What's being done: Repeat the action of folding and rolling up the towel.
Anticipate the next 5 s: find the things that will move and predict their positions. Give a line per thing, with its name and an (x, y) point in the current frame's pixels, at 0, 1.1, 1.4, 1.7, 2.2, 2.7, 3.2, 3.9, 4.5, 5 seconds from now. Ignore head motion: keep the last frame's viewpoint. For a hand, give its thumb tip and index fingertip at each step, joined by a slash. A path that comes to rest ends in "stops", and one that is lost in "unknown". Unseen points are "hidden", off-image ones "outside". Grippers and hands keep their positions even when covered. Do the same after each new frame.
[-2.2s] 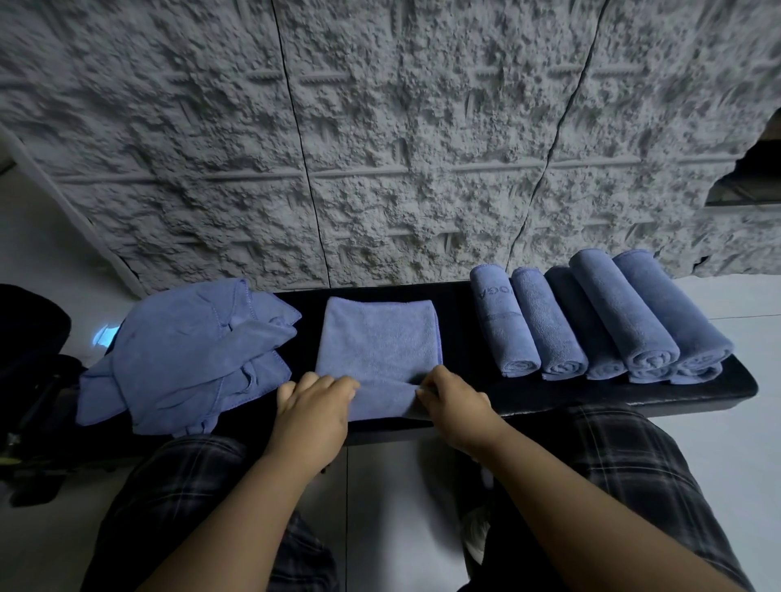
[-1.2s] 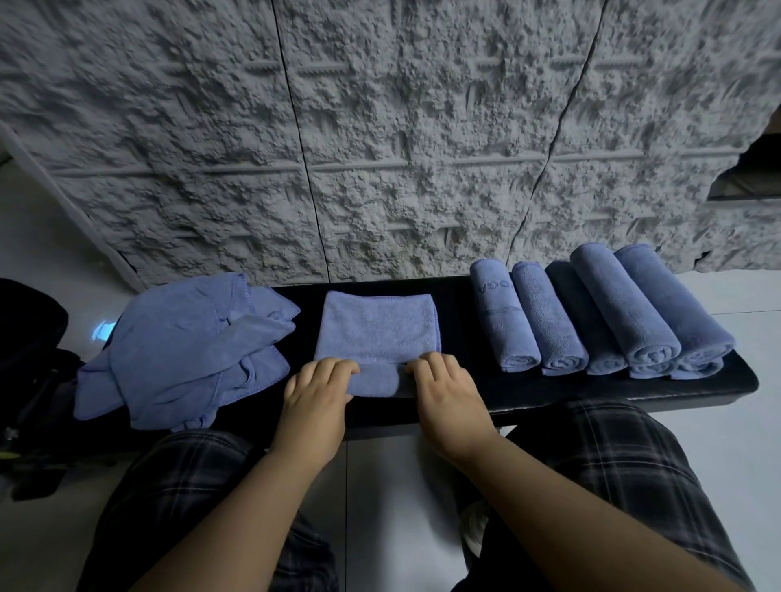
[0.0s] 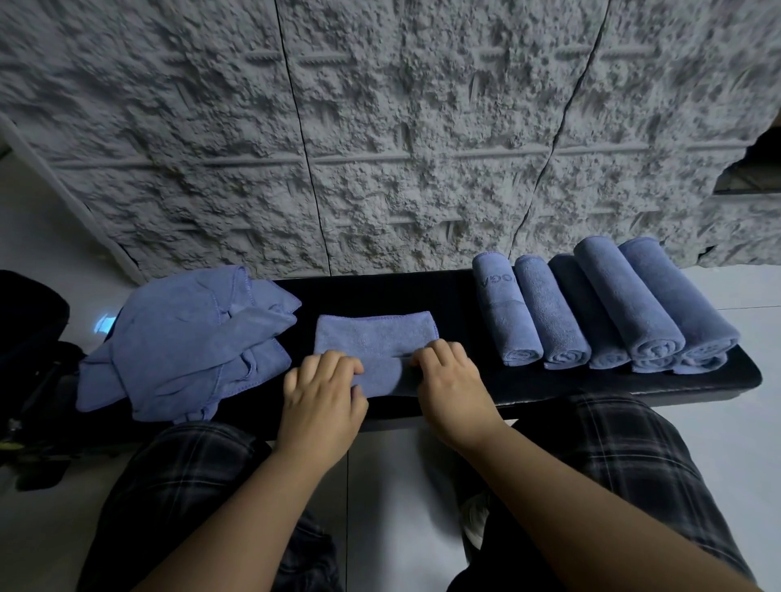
blue towel: (378, 359) (382, 382) (387, 378) (391, 373) (381, 362) (377, 357) (397, 365) (456, 317) (573, 286) (588, 288)
left hand: (355, 390)/(357, 376) (358, 372)/(359, 364) (366, 409)/(379, 372) (376, 432)/(379, 362) (386, 390)/(378, 324) (376, 373)/(386, 319) (362, 406)/(370, 339) (472, 387)/(431, 321) (447, 363)/(448, 337) (437, 380)/(437, 353)
right hand: (428, 379)/(418, 377) (416, 368)/(425, 366) (420, 362)/(430, 358) (424, 354)/(431, 345) (385, 363)/(389, 323) (384, 354)/(385, 325) (437, 374)/(466, 335) (447, 365)/(439, 333) (592, 293)/(589, 296) (592, 313)/(597, 313)

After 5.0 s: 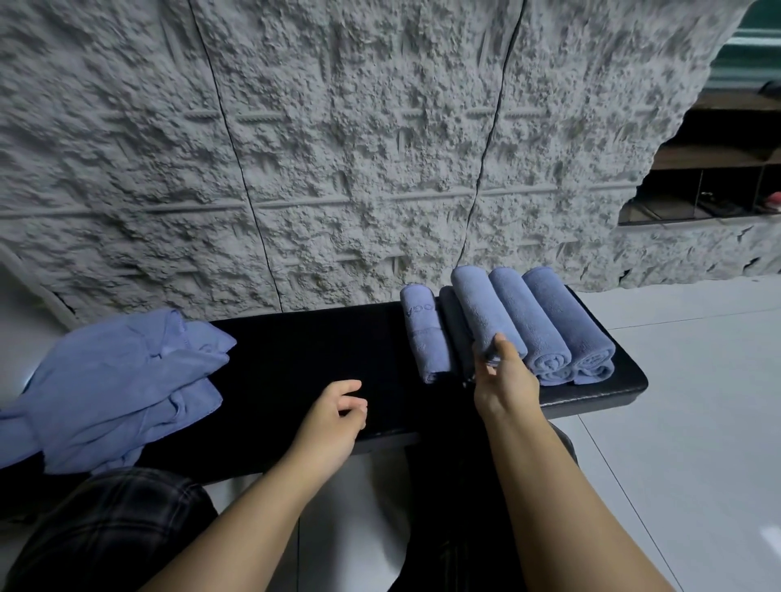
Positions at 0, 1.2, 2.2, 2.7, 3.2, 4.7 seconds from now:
blue towel: (112, 378) (107, 381) (190, 388) (192, 396) (202, 405) outside
left hand: (359, 405)/(360, 380) (175, 407)/(170, 371) (300, 445)/(307, 431) (253, 466)/(263, 443) (278, 441)/(280, 439) unknown
right hand: (491, 334)/(497, 334) (369, 405)/(375, 401) (318, 431)/(324, 424) (370, 422)/(343, 419) (294, 448)/(292, 401) (163, 180)/outside

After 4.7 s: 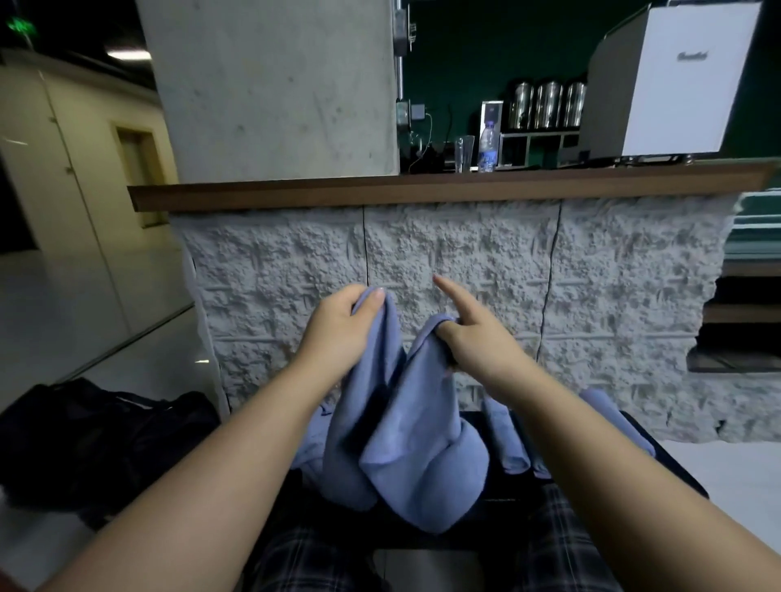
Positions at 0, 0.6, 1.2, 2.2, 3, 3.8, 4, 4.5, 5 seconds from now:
blue towel: (409, 427) (429, 378) (439, 428) (397, 434) (395, 456) (398, 477) (400, 467) (432, 447) (417, 419)
left hand: (380, 288)/(376, 318) (416, 313)/(413, 300) (361, 314)/(363, 312) (361, 318)/(359, 292) (374, 316)/(393, 322) (407, 332)/(396, 341) (412, 324)/(397, 330) (348, 382)/(333, 367) (301, 364)/(289, 346)
right hand: (443, 320)/(430, 272) (457, 256)/(438, 240) (488, 312)/(500, 322) (420, 320)/(419, 329) (415, 322)/(414, 330) (411, 347)/(379, 359) (407, 333)/(383, 345) (535, 310)/(522, 325) (546, 308)/(549, 330)

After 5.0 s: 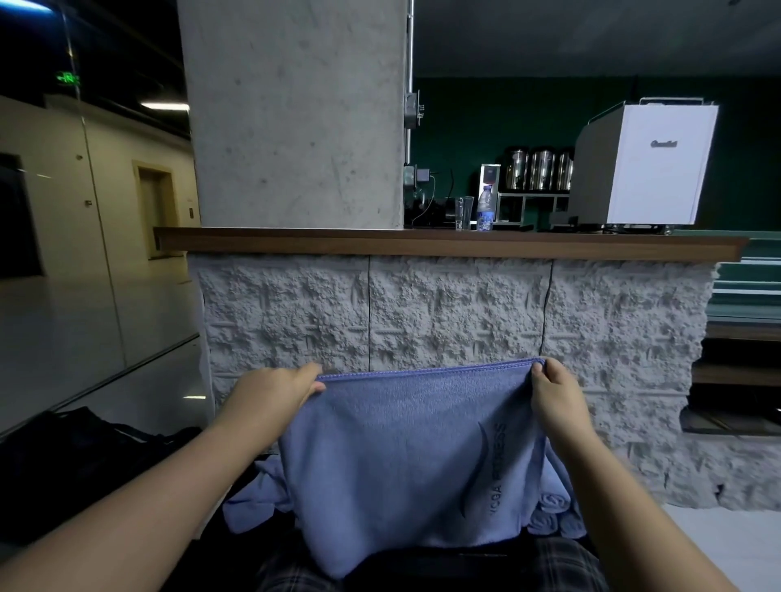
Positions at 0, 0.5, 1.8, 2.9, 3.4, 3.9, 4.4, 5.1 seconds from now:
blue towel: (415, 461) (426, 478) (462, 488) (394, 506) (439, 486) (425, 465) (438, 485) (412, 529)
left hand: (310, 403)/(301, 385) (321, 378)/(295, 385) (376, 388)/(381, 374) (417, 397)/(389, 404) (374, 434)/(350, 432) (385, 390)/(395, 367) (379, 406)/(379, 371) (376, 456)/(378, 456)
right hand: (534, 362)/(536, 383) (544, 364)/(534, 386) (536, 367)/(520, 388) (404, 402)/(387, 418) (472, 374)/(471, 390) (499, 362)/(490, 373) (492, 372)/(493, 387) (470, 456)/(479, 478)

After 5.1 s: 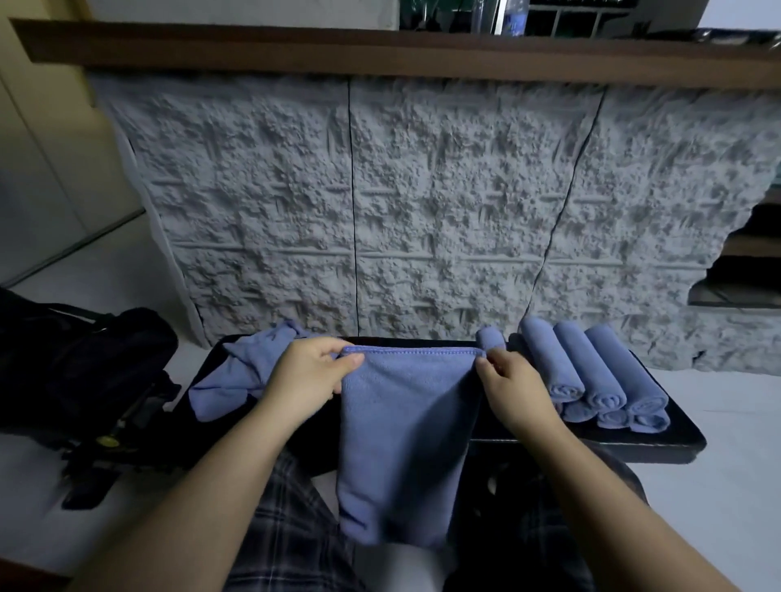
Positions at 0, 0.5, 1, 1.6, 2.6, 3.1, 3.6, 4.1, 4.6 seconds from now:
blue towel: (403, 439) (405, 384) (402, 387) (402, 385) stops
left hand: (357, 355)/(360, 356) (361, 312)/(366, 312) (396, 422)/(394, 385) (376, 449)/(393, 383) (370, 442)/(362, 440) (349, 428)/(359, 420) (363, 460)/(372, 436) (364, 424)/(376, 415) (359, 429)/(372, 415)
right hand: (480, 354)/(489, 381) (463, 316)/(452, 325) (424, 414)/(415, 388) (427, 497)/(419, 418) (429, 421)/(425, 419) (443, 439)/(440, 424) (430, 459)/(427, 439) (440, 431)/(429, 422) (443, 429)/(436, 420)

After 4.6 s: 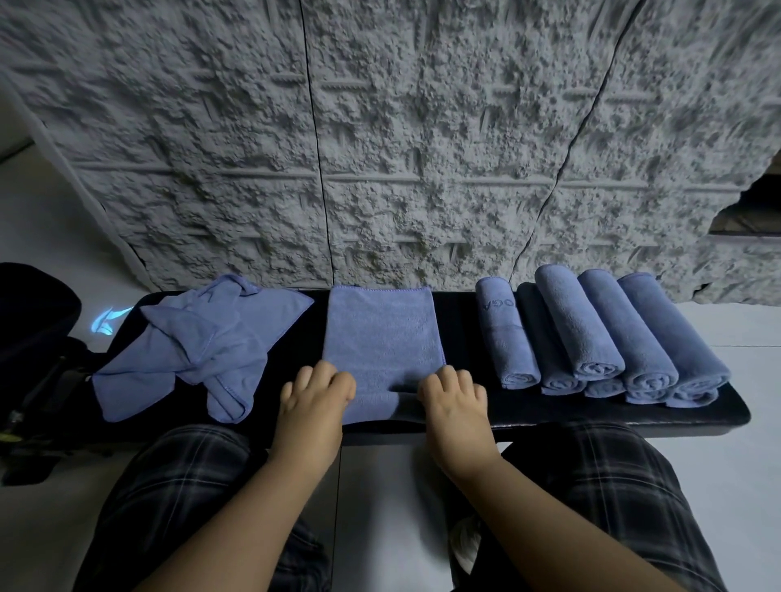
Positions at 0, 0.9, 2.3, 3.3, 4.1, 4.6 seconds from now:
blue towel: (383, 356) (384, 352) (383, 363) (385, 375) (383, 377) (387, 391)
left hand: (326, 419)/(342, 406) (337, 438)/(376, 396) (352, 429)/(369, 393) (338, 412)/(361, 399) (352, 392)/(363, 371) (335, 428)/(373, 394)
right hand: (436, 417)/(427, 407) (424, 438)/(413, 403) (426, 409)/(415, 390) (438, 409)/(422, 401) (422, 395)/(422, 373) (427, 385)/(420, 381)

